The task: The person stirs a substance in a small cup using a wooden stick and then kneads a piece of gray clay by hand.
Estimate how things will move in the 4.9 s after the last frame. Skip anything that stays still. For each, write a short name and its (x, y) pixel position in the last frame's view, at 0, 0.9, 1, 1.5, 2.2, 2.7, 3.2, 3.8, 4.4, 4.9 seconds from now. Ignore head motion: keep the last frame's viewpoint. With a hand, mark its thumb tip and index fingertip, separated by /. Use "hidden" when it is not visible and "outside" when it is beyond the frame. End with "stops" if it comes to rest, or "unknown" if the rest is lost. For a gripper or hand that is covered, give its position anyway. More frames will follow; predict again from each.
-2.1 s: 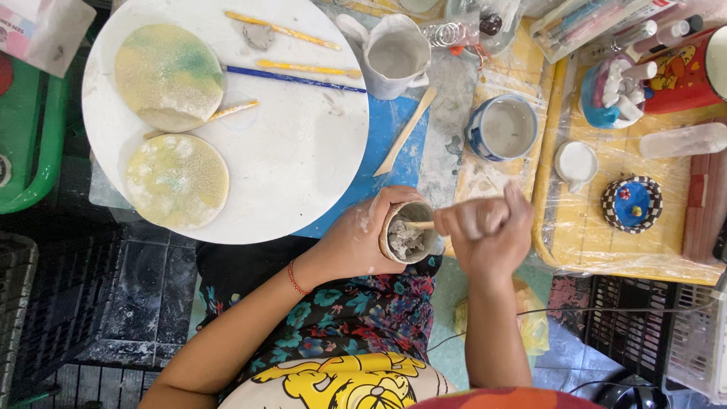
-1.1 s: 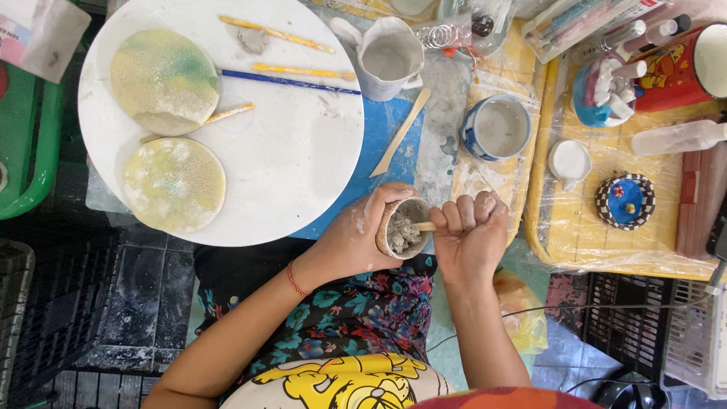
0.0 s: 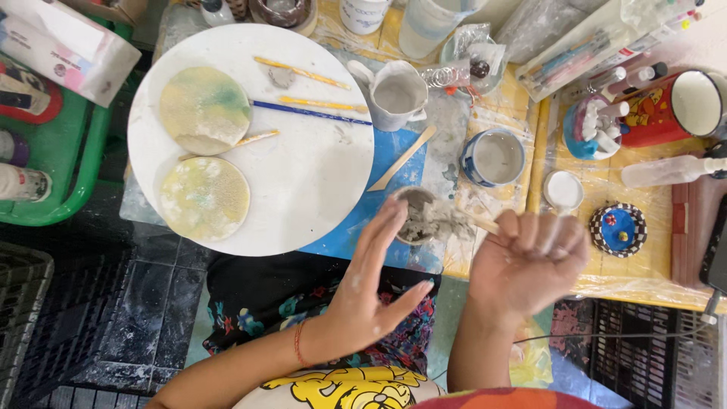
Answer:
wooden stirring stick: (483, 223) (353, 250) (357, 248) (358, 230) (429, 244) (440, 247) (445, 240) stops
lump of gray clay: (443, 220) (319, 215) (320, 217) (328, 197) (305, 189) (311, 199) (317, 194) (356, 235) (352, 230) (362, 241)
left hand: (425, 289)/(398, 211) (269, 136)/(289, 202) (259, 137)/(289, 202) (270, 137)/(333, 134) (276, 124)/(289, 146) (270, 131)/(289, 132) (275, 139)/(291, 115) (360, 216)/(340, 199) (332, 189)/(354, 175) (351, 188)/(392, 149)
right hand: (578, 227)/(555, 263) (383, 268)/(394, 257) (369, 262)/(377, 245) (376, 250)/(381, 238) (454, 260)/(456, 258) (446, 256)/(458, 234) (471, 240)/(500, 218) (366, 245)/(365, 182) (358, 239)/(363, 198) (366, 230)/(359, 195)

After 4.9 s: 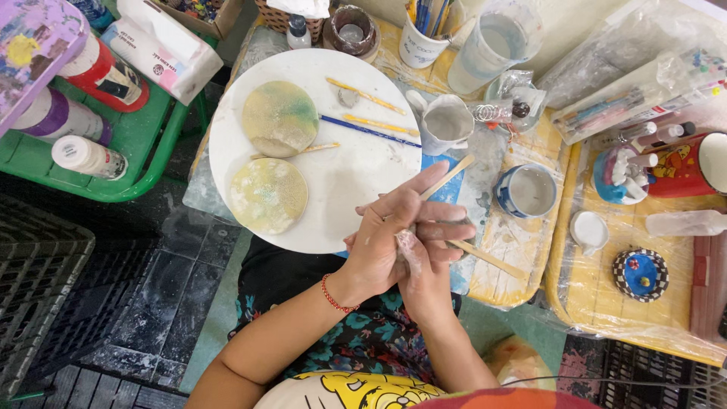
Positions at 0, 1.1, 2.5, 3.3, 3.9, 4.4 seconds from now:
lump of gray clay: (403, 247) (400, 249) (388, 246) (394, 251) stops
left hand: (404, 196)/(439, 168) (350, 195)/(423, 196) (346, 185)/(399, 213) (358, 200)/(439, 173) (368, 188)/(430, 167) (379, 192)/(429, 171)
right hand: (407, 237)/(401, 207) (403, 252)/(415, 223) (402, 248)/(400, 213) (412, 246)/(402, 221) (408, 246)/(408, 223) (413, 245)/(411, 215)

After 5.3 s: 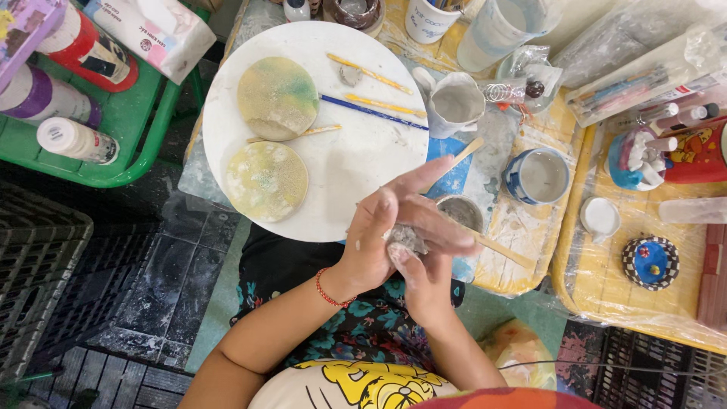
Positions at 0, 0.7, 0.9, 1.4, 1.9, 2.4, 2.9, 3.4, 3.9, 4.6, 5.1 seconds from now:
lump of gray clay: (404, 241) (394, 243) (394, 239) (385, 249) (397, 244) (386, 234) (389, 267) (412, 247) (382, 246) (399, 242) (395, 251)
left hand: (388, 196)/(445, 167) (336, 172)/(444, 173) (359, 172)/(441, 168) (360, 152)/(410, 132) (379, 170)/(430, 213) (382, 168)/(402, 212) (368, 155)/(412, 167) (393, 169)/(425, 225) (379, 190)/(390, 282) (368, 172)/(415, 182) (387, 171)/(437, 185)
right hand: (401, 252)/(410, 204) (401, 246)/(391, 235) (399, 238)/(394, 220) (392, 269)/(408, 196) (397, 266)/(418, 211) (395, 245)/(416, 206) (384, 277)/(403, 197) (401, 270)/(418, 220) (397, 259)/(406, 213) (389, 252)/(401, 207) (409, 278)/(407, 204)

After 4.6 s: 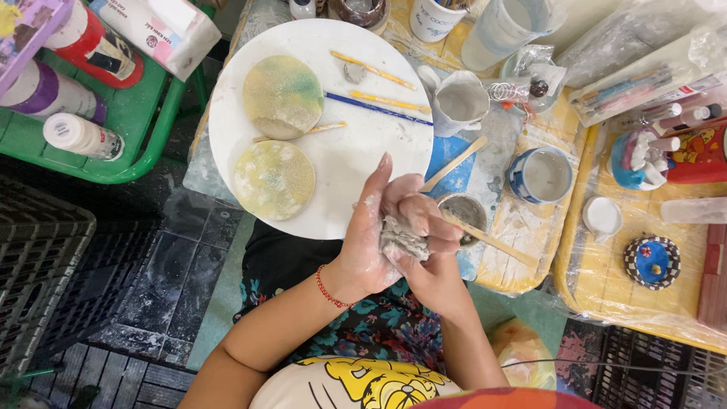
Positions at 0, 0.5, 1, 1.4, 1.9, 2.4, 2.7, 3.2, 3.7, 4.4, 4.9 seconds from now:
lump of gray clay: (402, 241) (398, 249) (401, 260) (403, 253) (410, 244) (407, 241) (407, 243) (402, 252) (397, 248) stops
left hand: (372, 170)/(418, 180) (391, 170)/(442, 184) (392, 197)/(435, 243) (387, 197)/(432, 238) (392, 182)/(436, 207) (393, 175)/(445, 198) (393, 183)/(450, 212) (394, 201)/(459, 239) (384, 185)/(444, 204) (385, 191)/(445, 210) (387, 181)/(442, 197)
right hand: (392, 251)/(404, 206) (413, 276)/(411, 203) (400, 267)/(401, 220) (401, 266)/(413, 224) (401, 248)/(412, 219) (415, 255)/(402, 211) (405, 249)/(410, 223) (412, 261)/(404, 221) (408, 252)/(419, 218) (402, 246)/(408, 222) (409, 251)/(409, 213)

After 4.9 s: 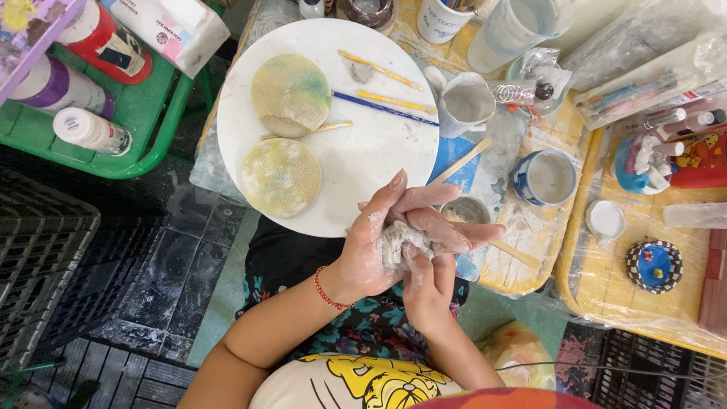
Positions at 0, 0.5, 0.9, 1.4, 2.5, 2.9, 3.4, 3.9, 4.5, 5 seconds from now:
lump of gray clay: (403, 243) (410, 247) (414, 244) (396, 230) (407, 242) (407, 239) (416, 258) (410, 250) (418, 247) (429, 271)
left hand: (392, 180)/(447, 196) (404, 190)/(470, 218) (408, 196)/(477, 220) (379, 157)/(429, 139) (405, 180)/(444, 201) (401, 178)/(441, 189) (409, 205)/(440, 180) (397, 204)/(447, 223) (402, 200)/(455, 208) (401, 202)/(470, 197)
right hand: (412, 250)/(412, 212) (419, 249)/(418, 231) (416, 246)/(410, 227) (429, 251)/(411, 193) (415, 280)/(422, 199) (407, 264)/(421, 207) (415, 278)/(413, 205) (400, 262)/(401, 212) (414, 246)/(418, 213) (441, 286)/(404, 208)

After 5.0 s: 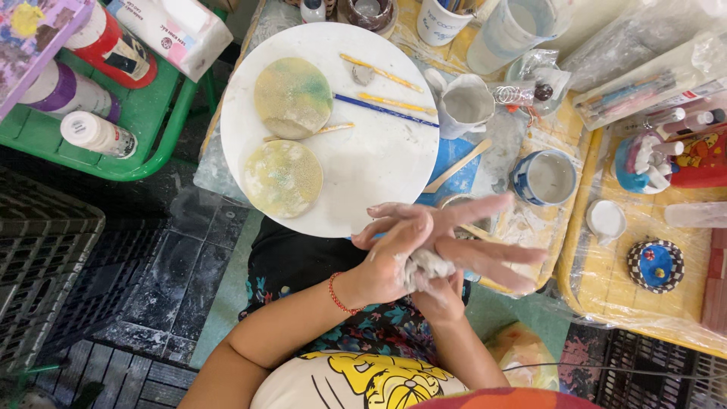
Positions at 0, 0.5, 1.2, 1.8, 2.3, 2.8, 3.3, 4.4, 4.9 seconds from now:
lump of gray clay: (426, 268) (402, 259) (398, 220) (403, 230) (390, 216) (409, 235) (405, 246) (398, 253) (405, 241)
left hand: (399, 200)/(466, 195) (372, 203)/(428, 196) (380, 171)/(435, 137) (387, 198)/(453, 207) (369, 158)/(431, 148) (406, 221)/(454, 207) (395, 203)/(452, 198) (374, 204)/(459, 226) (372, 175)/(469, 196)
right hand: (438, 282)/(402, 206) (408, 264)/(396, 230) (395, 216)/(395, 198) (391, 216)/(393, 194) (418, 227)/(421, 178) (392, 240)/(412, 177) (409, 240)/(411, 193) (400, 236)/(397, 207) (421, 235)/(411, 200)

